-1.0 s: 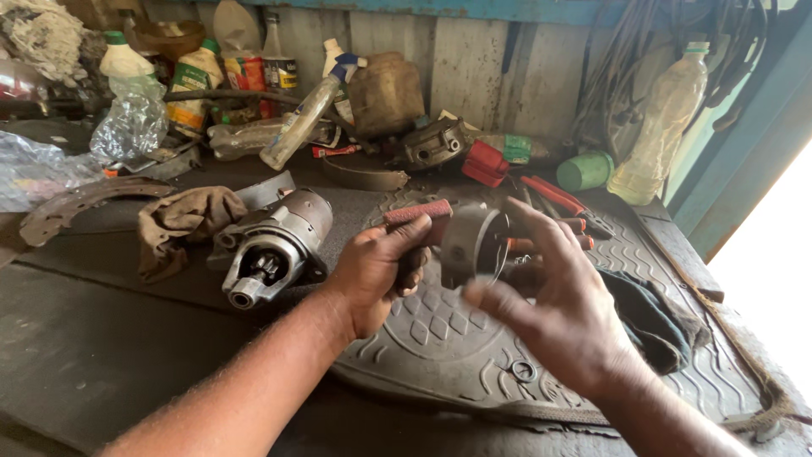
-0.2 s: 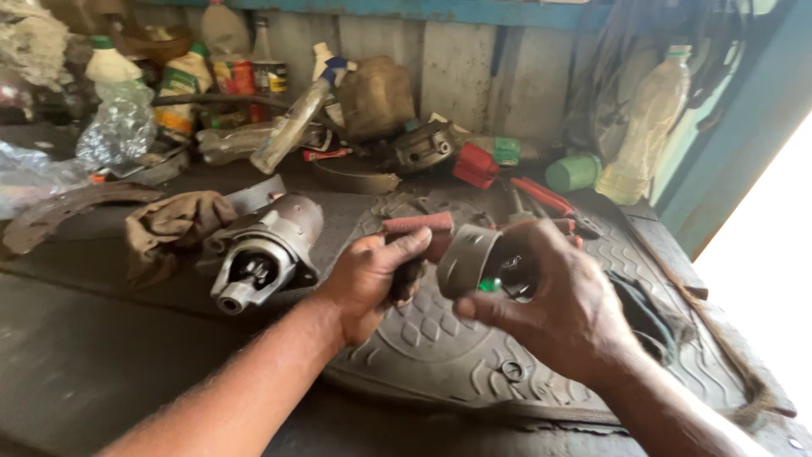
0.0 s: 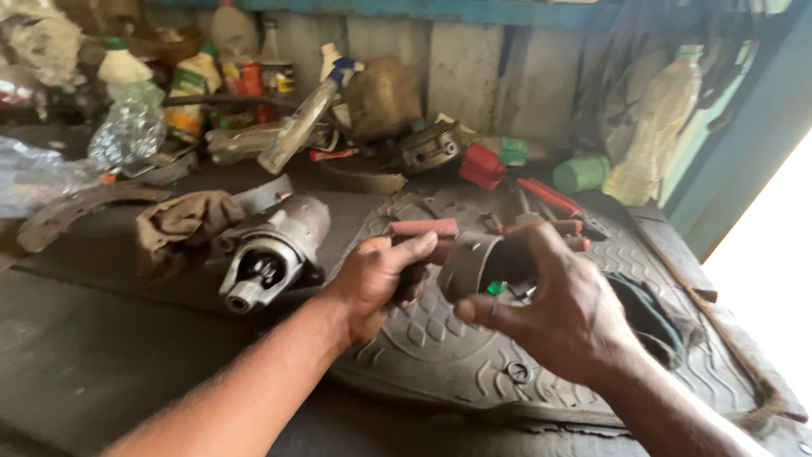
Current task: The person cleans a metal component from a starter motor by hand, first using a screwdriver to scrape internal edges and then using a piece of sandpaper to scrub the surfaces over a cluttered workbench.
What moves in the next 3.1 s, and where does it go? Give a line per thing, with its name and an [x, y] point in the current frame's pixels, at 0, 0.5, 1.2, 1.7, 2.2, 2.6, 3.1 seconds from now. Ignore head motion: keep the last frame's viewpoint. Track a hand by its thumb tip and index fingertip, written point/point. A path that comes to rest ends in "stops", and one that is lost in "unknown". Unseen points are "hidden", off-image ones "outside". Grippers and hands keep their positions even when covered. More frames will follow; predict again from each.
round metal starter motor part: [483, 268] [485, 271] [470, 250] [474, 263] [469, 278] [478, 274] [473, 252]
red sandpaper piece: [426, 236] [432, 235] [418, 220] [422, 232] [423, 239] [426, 238] [420, 225]
left hand: [432, 235]/[443, 261] [435, 236]/[450, 259] [421, 224]/[442, 219] [424, 232]/[429, 251] [426, 238]/[442, 260] [430, 239]/[445, 263] [425, 226]/[432, 250]
right hand: [466, 296]/[510, 236] [493, 259]/[483, 264] [468, 306]/[500, 202] [468, 282]/[500, 237] [471, 285]/[489, 264] [483, 257]/[483, 264] [475, 297]/[505, 216]

